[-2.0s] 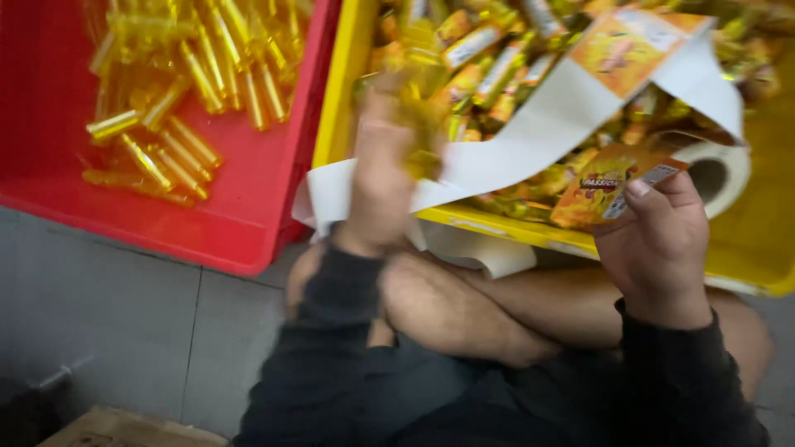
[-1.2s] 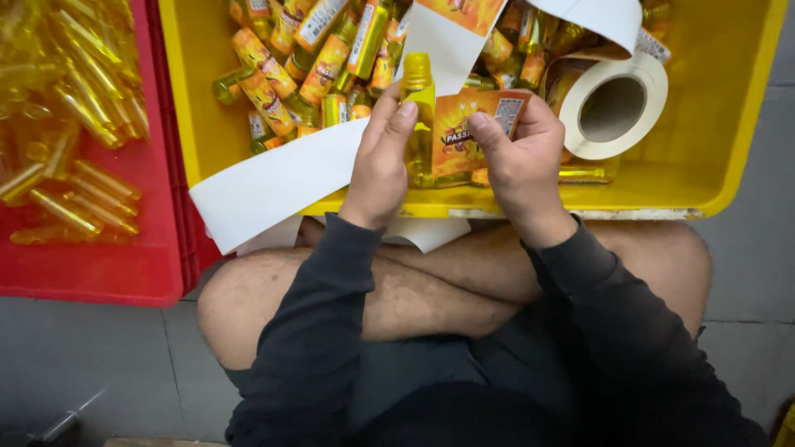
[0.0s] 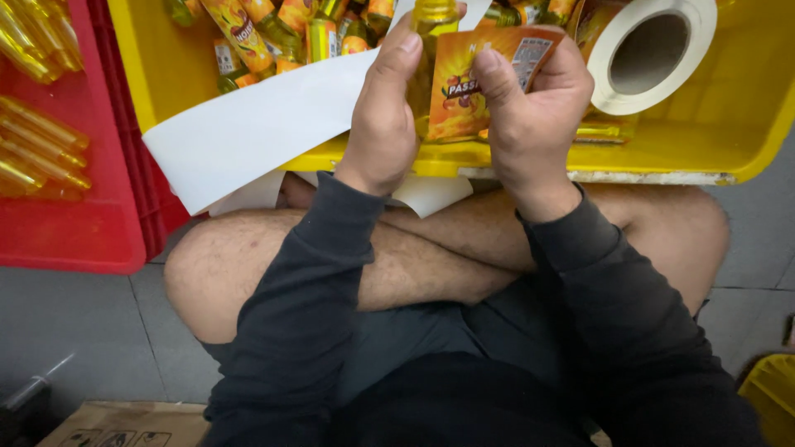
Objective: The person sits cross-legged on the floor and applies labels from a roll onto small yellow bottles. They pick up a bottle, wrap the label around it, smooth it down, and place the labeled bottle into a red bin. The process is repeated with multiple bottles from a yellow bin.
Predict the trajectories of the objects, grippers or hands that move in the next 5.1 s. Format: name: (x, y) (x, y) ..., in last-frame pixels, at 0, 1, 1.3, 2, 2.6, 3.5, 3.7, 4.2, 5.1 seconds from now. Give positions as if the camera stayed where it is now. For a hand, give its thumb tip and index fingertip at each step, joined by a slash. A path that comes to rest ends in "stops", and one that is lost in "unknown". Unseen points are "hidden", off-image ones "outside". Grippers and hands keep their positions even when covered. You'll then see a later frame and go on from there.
small yellow bottle: (431, 62) (424, 70) (429, 71) (436, 62) (421, 63) (422, 54) (422, 53) (420, 49) (418, 3)
orange Passion label: (487, 82) (481, 81) (484, 80) (489, 69) (471, 75) (460, 59) (461, 54) (451, 60) (452, 29)
left hand: (412, 48)/(459, 8) (408, 49)/(448, 2) (411, 51)/(454, 2) (467, 122)/(453, 5) (452, 92)/(444, 11) (450, 72)/(437, 1) (446, 61)/(448, 7) (451, 58)/(449, 13) (450, 67)/outside
right hand: (484, 58)/(499, 48) (477, 58)/(489, 48) (478, 59)/(492, 50) (498, 53)/(528, 10) (484, 60)/(513, 12) (482, 57)/(516, 4) (483, 54)/outside (475, 62)/(511, 1) (475, 30)/outside

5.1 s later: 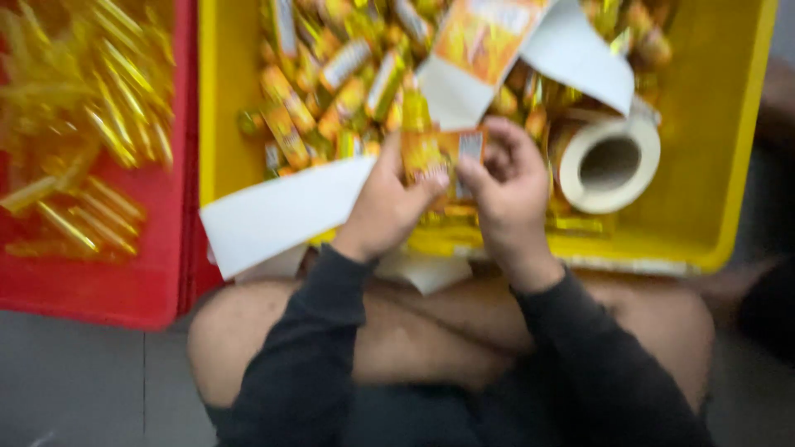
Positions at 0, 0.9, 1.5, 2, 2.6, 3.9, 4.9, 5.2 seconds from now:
small yellow bottle: (420, 147) (420, 141) (408, 147) (413, 150) (427, 134) (422, 139) (424, 134) (440, 135)
orange Passion label: (443, 161) (442, 155) (438, 163) (437, 165) (448, 143) (442, 145) (438, 136) (454, 133)
left hand: (442, 184)/(433, 139) (446, 160)/(440, 143) (421, 131)/(434, 139) (432, 158)/(435, 149) (440, 142)/(443, 125) (439, 159)/(440, 133) (438, 151)/(434, 120) (444, 148)/(426, 118)
right hand: (459, 163)/(489, 123) (453, 156)/(484, 114) (446, 163)/(475, 121) (449, 165)/(475, 123) (467, 144)/(496, 107) (457, 152)/(488, 113) (443, 166)/(482, 109) (456, 156)/(496, 107)

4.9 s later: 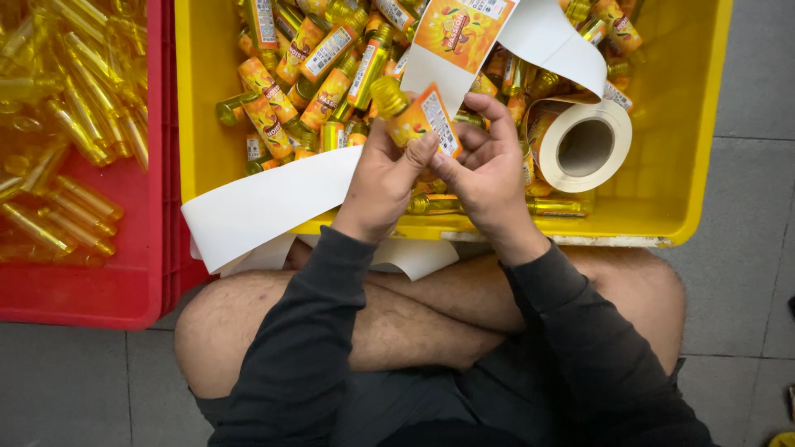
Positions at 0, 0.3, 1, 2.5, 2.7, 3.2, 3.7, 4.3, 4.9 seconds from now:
small yellow bottle: (412, 122) (427, 123) (428, 124) (426, 136) (434, 134) (438, 133) (342, 43) outside outside
orange Passion label: (426, 124) (443, 121) (445, 120) (442, 140) (446, 141) (450, 143) (349, 34) hidden hidden
label roll with trailing backing strip: (440, 72) (440, 72) (440, 72) (440, 72) (440, 72) (440, 72) (440, 72) (443, 104) (430, 126)
left hand: (428, 138)/(423, 107) (433, 136)/(414, 105) (429, 137)/(414, 102) (431, 136)/(413, 116) (434, 142)/(410, 117) (416, 131)/(407, 118) (358, 100)/(272, 34) (442, 169)/(422, 138) (426, 157)/(417, 81)
right hand: (431, 155)/(469, 96) (444, 145)/(483, 95) (476, 132)/(480, 86) (471, 139)/(475, 105) (474, 139)/(481, 98) (489, 130)/(485, 105) (512, 112)/(517, 80) (470, 130)/(467, 98) (424, 145)/(439, 118)

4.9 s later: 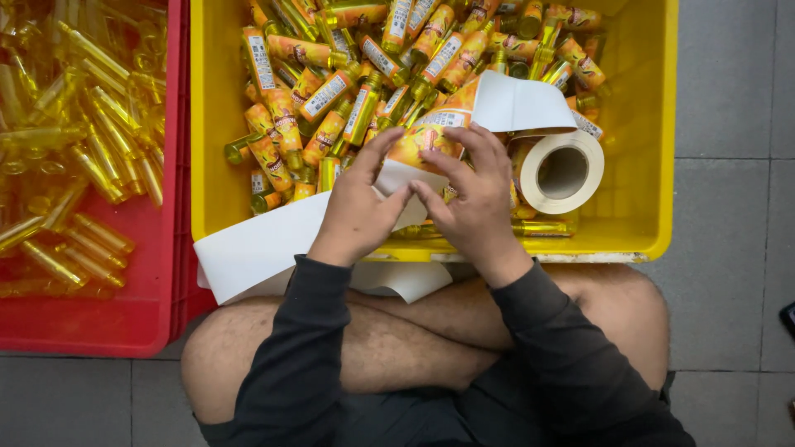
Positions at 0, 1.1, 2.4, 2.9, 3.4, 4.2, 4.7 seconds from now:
label roll with trailing backing strip: (416, 161) (346, 108) (481, 271) (386, 391) (429, 205) (436, 229) (418, 231)
orange Passion label: hidden hidden hidden hidden hidden (438, 268) (411, 287)
left hand: (414, 189)/(402, 124) (197, 164)/(137, 113) (403, 318)/(455, 252) outside/(298, 317) (384, 290)/(386, 265) (425, 315)/(434, 275) (378, 327)/(387, 249)
right hand: (412, 179)/(423, 155) (476, 177)/(502, 136) unknown

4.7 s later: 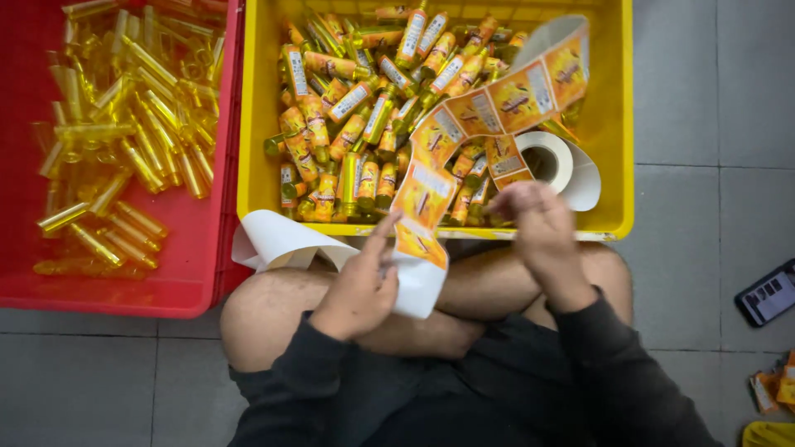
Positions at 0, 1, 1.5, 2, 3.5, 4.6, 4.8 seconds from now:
label roll with trailing backing strip: (425, 196) (432, 205) (433, 200) (433, 196) (478, 135) stops
orange Passion label: (420, 243) (428, 234) (436, 237) (439, 240) (116, 186) (500, 173) (478, 172)
small yellow bottle: hidden hidden hidden hidden hidden (408, 150) (412, 166)
left hand: (391, 280)/(399, 211) (396, 272)/(410, 198) (403, 277)/(420, 203) (412, 277)/(425, 206) (124, 222)/(110, 212) (413, 171)/(401, 142) (405, 174)/(404, 152)
right hand: (508, 205)/(488, 204) (467, 232)/(461, 227) (452, 243)/(444, 245) (449, 247)/(444, 249) (129, 178)/(127, 184) (495, 171)/(512, 164) (484, 175)/(493, 178)

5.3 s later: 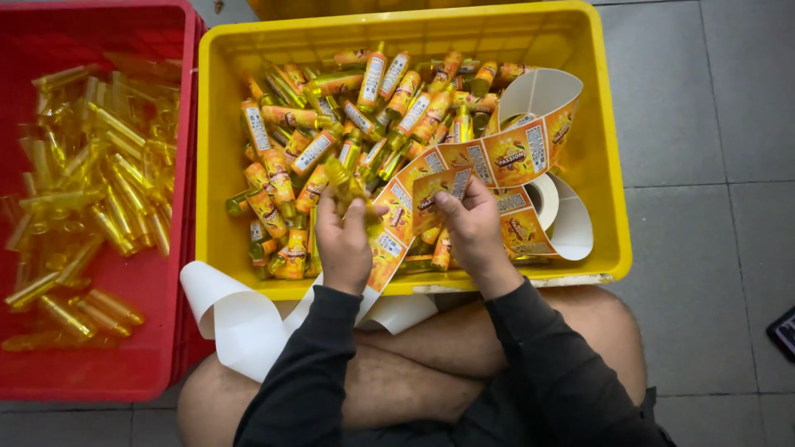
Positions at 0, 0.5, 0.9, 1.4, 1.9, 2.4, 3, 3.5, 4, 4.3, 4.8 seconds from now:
orange Passion label: (440, 196) (430, 201) (421, 204) (424, 201) (420, 201) (413, 201) (421, 201) (423, 199) (422, 198) stops
small yellow bottle: (349, 192) (338, 199) (350, 201) (356, 198) (371, 188) (361, 190) (374, 194) (373, 191) (370, 193) (370, 190) (375, 187)
left hand: (358, 203)/(352, 180) (338, 206)/(351, 177) (337, 190)/(366, 190) (360, 194)/(355, 173) (374, 202)/(353, 171) (367, 202)/(350, 173) (364, 199)/(362, 169) (371, 198)/(358, 168) (369, 200)/(355, 170) (373, 195)/(356, 168) (374, 193)/(364, 166)
right hand: (438, 191)/(445, 185) (428, 194)/(436, 186) (421, 197)/(429, 190) (423, 199)/(429, 189) (419, 200)/(426, 189) (409, 205)/(419, 188) (417, 202)/(429, 189) stops

